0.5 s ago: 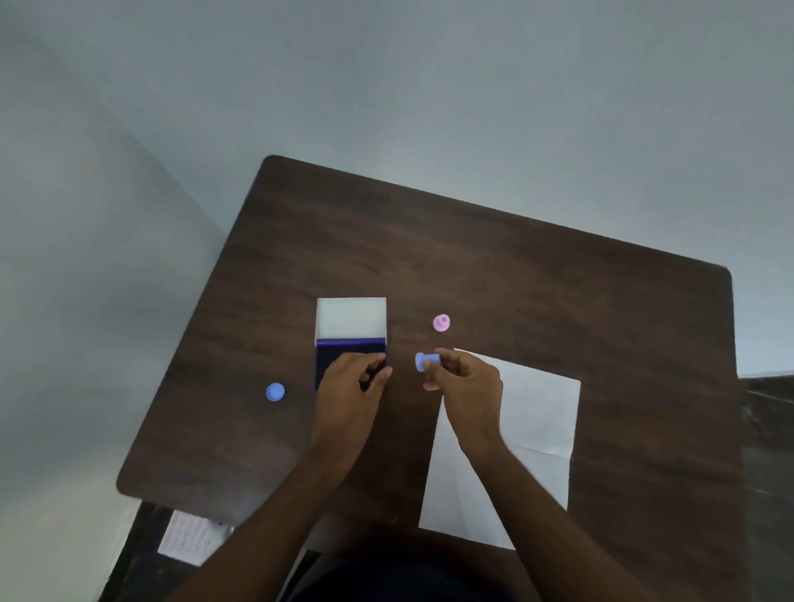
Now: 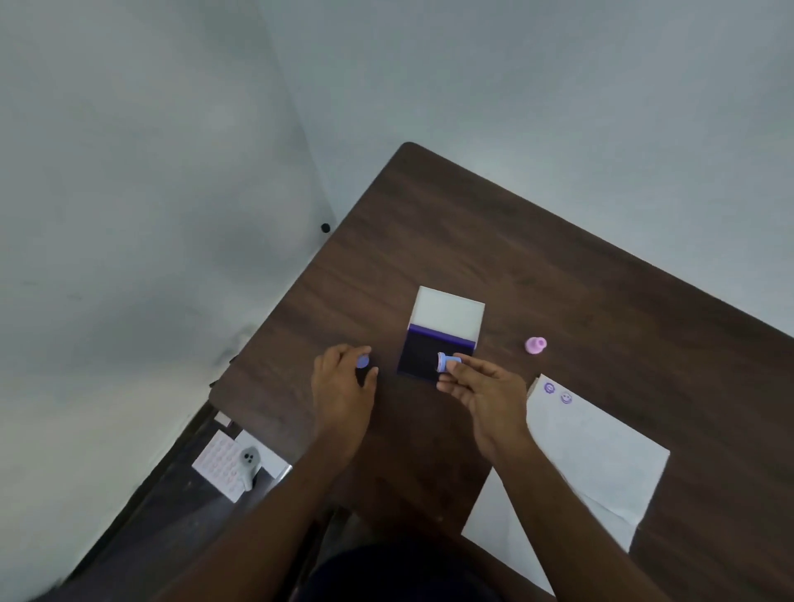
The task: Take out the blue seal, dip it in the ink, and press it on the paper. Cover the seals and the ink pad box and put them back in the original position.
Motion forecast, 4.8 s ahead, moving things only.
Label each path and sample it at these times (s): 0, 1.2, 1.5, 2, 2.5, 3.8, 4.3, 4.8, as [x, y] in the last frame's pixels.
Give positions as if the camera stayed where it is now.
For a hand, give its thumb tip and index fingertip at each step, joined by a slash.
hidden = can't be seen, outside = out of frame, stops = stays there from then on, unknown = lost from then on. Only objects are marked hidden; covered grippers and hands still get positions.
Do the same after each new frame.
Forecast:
blue seal stamp: [448, 362] [409, 361] [405, 366] [402, 368] [444, 351] [521, 353] stops
round blue seal cap: [362, 361] [381, 366] [392, 367] [396, 369] [435, 352] [516, 354] stops
left hand: [374, 370]/[366, 350] [386, 378]/[379, 352] [400, 381]/[392, 351] [399, 383]/[393, 354] [417, 366]/[410, 338] [467, 368]/[468, 354] [458, 365]/[460, 352] [426, 330]/[429, 318]
right hand: [452, 366]/[453, 357] [418, 363]/[419, 357] [412, 365]/[413, 360] [406, 369]/[407, 364] [449, 351]/[455, 346] [520, 351]/[528, 359] [517, 353]/[527, 361] [510, 348]/[502, 351]

